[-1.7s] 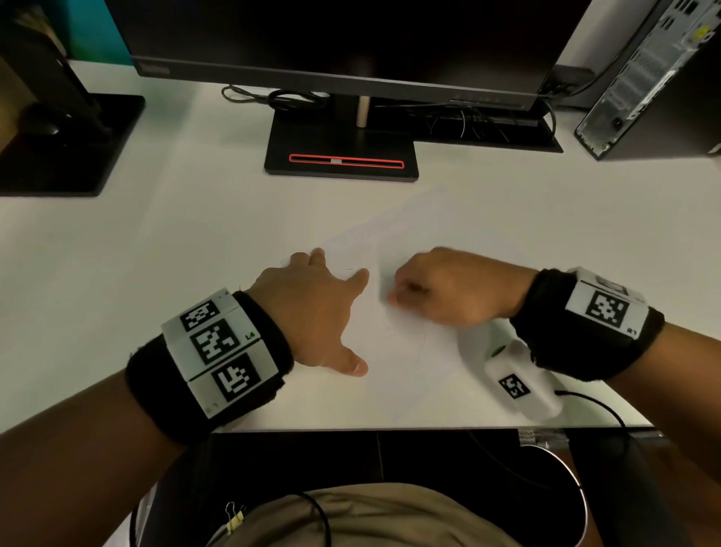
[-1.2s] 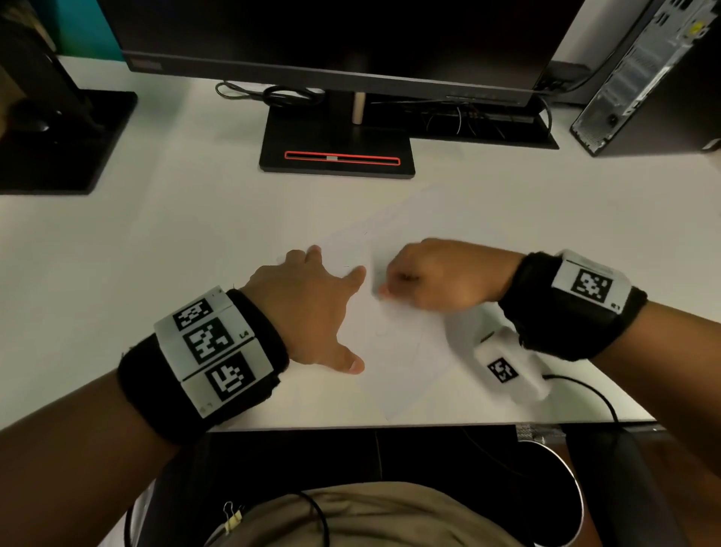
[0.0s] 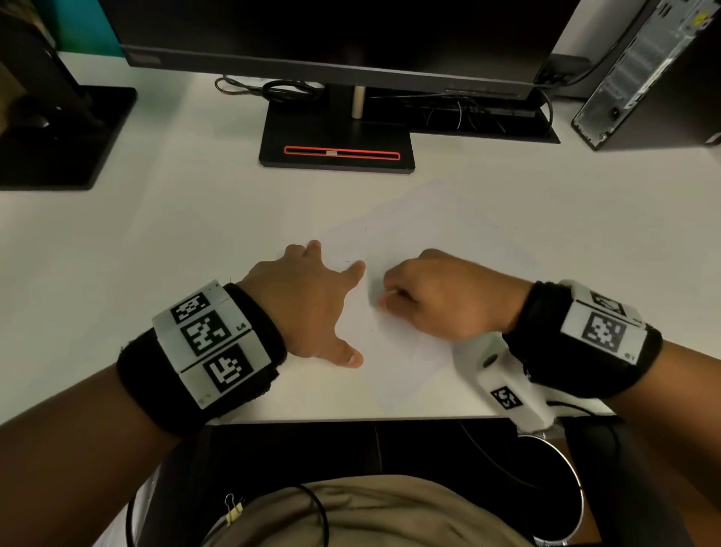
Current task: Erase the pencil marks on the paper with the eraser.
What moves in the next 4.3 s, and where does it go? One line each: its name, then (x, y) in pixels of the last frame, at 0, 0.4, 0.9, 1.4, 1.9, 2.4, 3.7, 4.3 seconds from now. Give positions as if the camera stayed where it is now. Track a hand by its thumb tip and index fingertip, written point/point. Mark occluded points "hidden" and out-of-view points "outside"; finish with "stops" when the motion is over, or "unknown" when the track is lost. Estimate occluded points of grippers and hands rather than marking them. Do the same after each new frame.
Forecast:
left hand: (363, 358)/(361, 257) (362, 359)/(362, 256) (364, 358)/(362, 257) (364, 357)/(362, 256) (361, 358)/(362, 256) (358, 359)/(362, 257) (370, 373)/(393, 267) (369, 375)/(396, 260)
right hand: (379, 297)/(414, 311) (379, 316)/(415, 327) (399, 287)/(441, 300) (403, 263)/(437, 279) (393, 284)/(435, 297) (405, 294)/(449, 306) (404, 295)/(418, 291) (418, 308)/(426, 308)

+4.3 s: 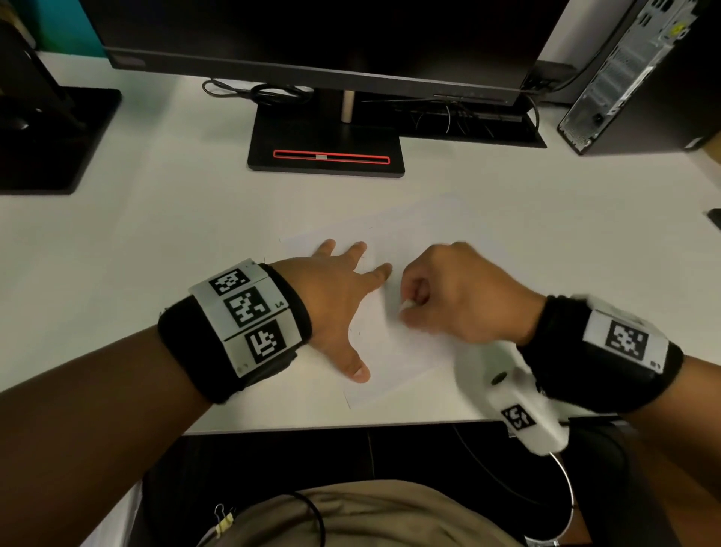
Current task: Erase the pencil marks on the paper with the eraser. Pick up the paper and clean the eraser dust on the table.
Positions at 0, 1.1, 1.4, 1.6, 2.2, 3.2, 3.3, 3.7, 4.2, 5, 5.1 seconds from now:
white sheet of paper: (401, 291) (401, 291) (401, 291) (401, 291) (401, 291) (401, 291) (401, 291) (401, 291) (401, 291) (411, 283) (415, 270)
small white eraser: (404, 307) (409, 328) (410, 319) (428, 301) (416, 305) (394, 370) (418, 336) (443, 308) (466, 288) (513, 263) (522, 255)
left hand: (360, 381)/(386, 264) (364, 382)/(387, 264) (367, 381)/(388, 265) (368, 381)/(392, 266) (371, 398)/(408, 287) (370, 397)/(409, 282) (372, 397)/(409, 281) (372, 398)/(409, 281) (363, 399)/(408, 285) (315, 251)/(301, 219) (314, 244)/(296, 211)
right hand: (408, 313)/(416, 313) (412, 335)/(420, 336) (409, 328)/(419, 329) (426, 308)/(432, 309) (412, 311)/(422, 311) (394, 377)/(405, 379) (414, 343)/(425, 343) (442, 317)/(452, 319) (465, 294)/(476, 301) (514, 264)/(521, 278) (520, 258)/(526, 270)

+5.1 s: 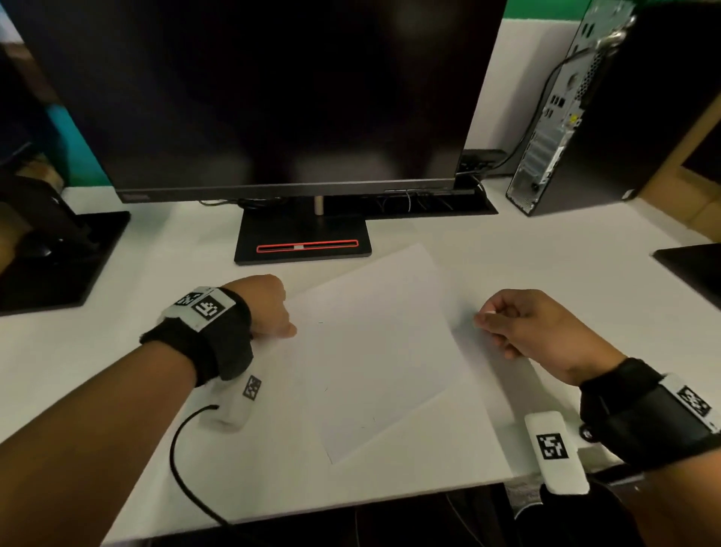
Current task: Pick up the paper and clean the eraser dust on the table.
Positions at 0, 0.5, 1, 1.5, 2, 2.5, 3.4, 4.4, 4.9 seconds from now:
white sheet of paper: (381, 341) (416, 280) (452, 222) (451, 224) (446, 220) (454, 184) (457, 193) (443, 201) (381, 202)
small white eraser: (479, 316) (511, 227) (551, 204) (547, 214) (545, 209) (568, 187) (566, 192) (549, 187) (482, 179)
left hand: (294, 325)/(278, 296) (334, 231)/(333, 232) (350, 179)/(348, 181) (344, 175)/(343, 173) (337, 167)/(335, 165) (371, 212)/(338, 174) (397, 243)/(366, 219) (384, 275)/(324, 184) (309, 245)/(292, 203)
right hand: (477, 318)/(486, 329) (497, 229)/(498, 234) (554, 205)/(545, 203) (549, 217)/(540, 212) (542, 214)/(535, 208) (574, 193)/(566, 184) (572, 195)/(562, 185) (551, 193)/(547, 184) (485, 184)/(480, 176)

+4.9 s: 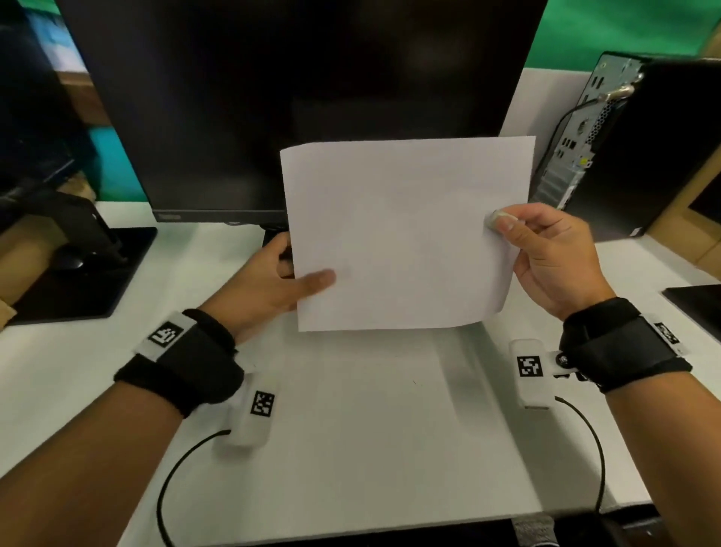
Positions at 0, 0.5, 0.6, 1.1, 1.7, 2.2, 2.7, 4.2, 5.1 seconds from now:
white sheet of paper: (401, 233) (177, 311) (138, 337) (111, 352) stops
small white eraser: (499, 218) (310, 288) (276, 300) (120, 358) (120, 358) (120, 358) (120, 358) hidden hidden
left hand: (335, 273)/(318, 231) (90, 336)/(97, 336) (50, 367)/(62, 363) (50, 364)/outside unknown
right hand: (502, 222)/(497, 215) (213, 286)/(225, 285) (167, 315)/(180, 317) (155, 309)/(161, 308) unknown

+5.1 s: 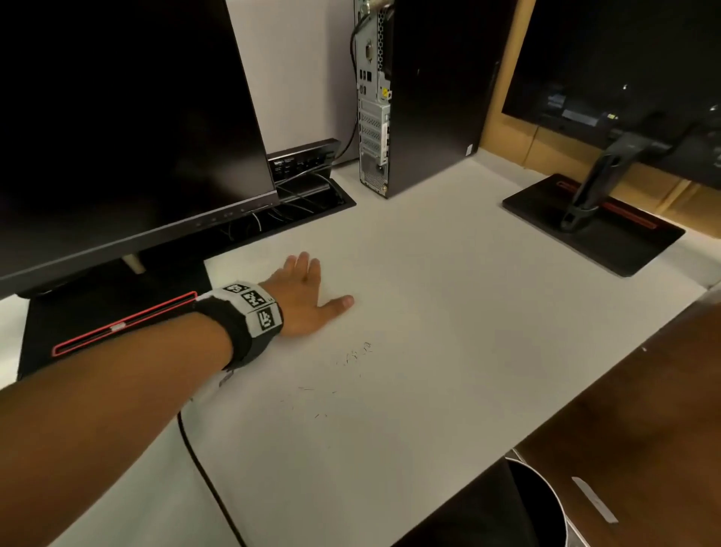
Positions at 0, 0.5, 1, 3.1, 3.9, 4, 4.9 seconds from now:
dark eraser dust: (356, 355) (356, 355) (356, 355) (356, 355) (402, 365) stops

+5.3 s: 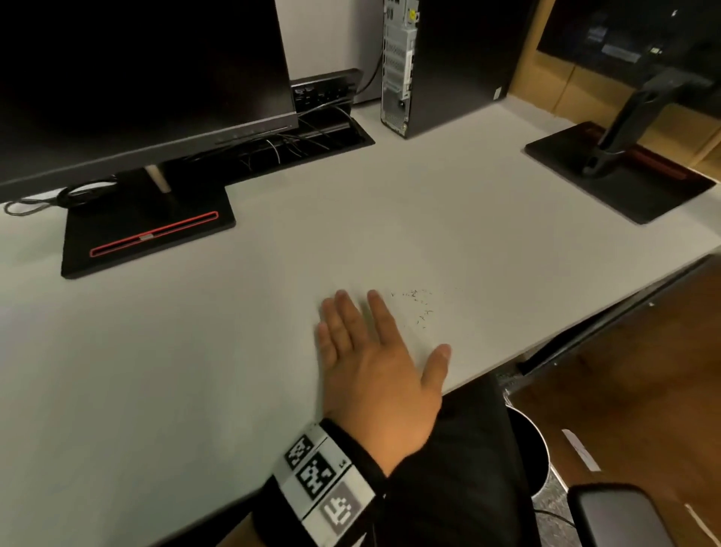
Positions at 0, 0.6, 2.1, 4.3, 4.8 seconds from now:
dark eraser dust: (417, 302) hidden hidden (440, 336) (440, 336)

